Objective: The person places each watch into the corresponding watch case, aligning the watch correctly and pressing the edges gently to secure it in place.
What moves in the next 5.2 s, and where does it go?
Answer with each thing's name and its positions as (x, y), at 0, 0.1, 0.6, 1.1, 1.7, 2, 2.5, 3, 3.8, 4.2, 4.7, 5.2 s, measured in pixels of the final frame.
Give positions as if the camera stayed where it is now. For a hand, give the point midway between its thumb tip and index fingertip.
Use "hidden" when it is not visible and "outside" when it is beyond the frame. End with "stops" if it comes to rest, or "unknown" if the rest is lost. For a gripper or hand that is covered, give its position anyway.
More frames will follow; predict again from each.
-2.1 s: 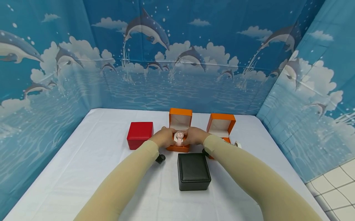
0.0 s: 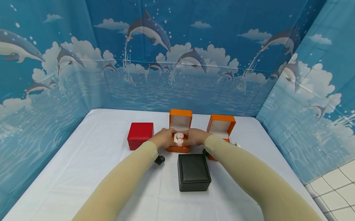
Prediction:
left hand: (183, 138) (183, 138) (180, 132) (174, 112) (179, 111) (178, 112) (178, 112) (178, 113) (178, 114) (179, 116) stops
right hand: (186, 139) (185, 138) (190, 137) (199, 117) (194, 111) (193, 112) (194, 113) (194, 114) (193, 116) (193, 117) stops

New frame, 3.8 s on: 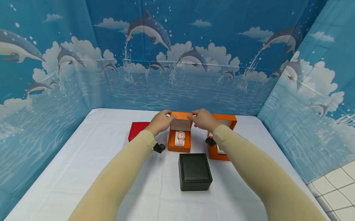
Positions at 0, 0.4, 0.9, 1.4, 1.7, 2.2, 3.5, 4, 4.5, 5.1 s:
left hand: (179, 114) (179, 115) (179, 116) (180, 118) (180, 118) (180, 120) (179, 124) (179, 127) (178, 130) (177, 137)
right hand: (194, 115) (194, 117) (194, 118) (194, 119) (194, 119) (194, 121) (193, 126) (194, 128) (194, 132) (194, 141)

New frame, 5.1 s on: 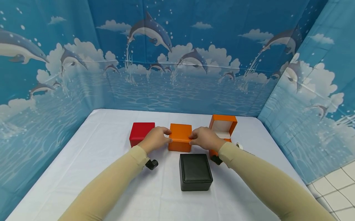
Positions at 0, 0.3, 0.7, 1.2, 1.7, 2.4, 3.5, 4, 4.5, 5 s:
white watch: (240, 147) (240, 147) (240, 147) (240, 147) (240, 147) (240, 147) (240, 147) (256, 157) (262, 157) (266, 157)
left hand: (177, 137) (177, 139) (177, 138) (178, 139) (178, 139) (192, 133) (225, 144) (224, 149) (225, 151) (225, 151)
right hand: (194, 141) (194, 142) (194, 142) (194, 142) (195, 141) (225, 138) (246, 162) stops

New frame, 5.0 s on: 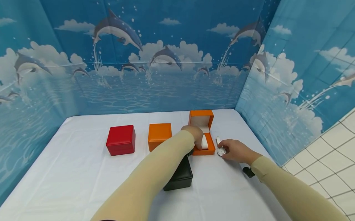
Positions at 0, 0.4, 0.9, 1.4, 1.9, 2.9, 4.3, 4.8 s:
white watch: (221, 150) (222, 149) (222, 148) (223, 145) (222, 141) (221, 140) (203, 133) (179, 128)
white watch cushion: (204, 142) (203, 142) (204, 142) (204, 141) (204, 141) (204, 139) (189, 128) (177, 125)
left hand: (203, 146) (202, 146) (203, 145) (203, 145) (204, 144) (204, 143) (193, 128) (180, 125)
right hand: (225, 154) (226, 153) (226, 152) (226, 147) (225, 143) (225, 140) (217, 132) (199, 127)

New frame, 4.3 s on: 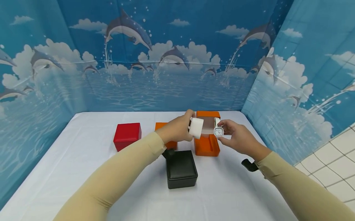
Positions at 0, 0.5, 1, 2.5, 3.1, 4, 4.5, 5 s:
white watch: (219, 131) (200, 126) (192, 124) (181, 125) (180, 125) (179, 123) (178, 124) (178, 126)
white watch cushion: (196, 128) (183, 125) (177, 126) (173, 127) stops
left hand: (199, 128) (187, 125) (180, 126) (177, 127) stops
right hand: (224, 133) (206, 127) (197, 125) (185, 124) (185, 124) (186, 123) (185, 125) (183, 125)

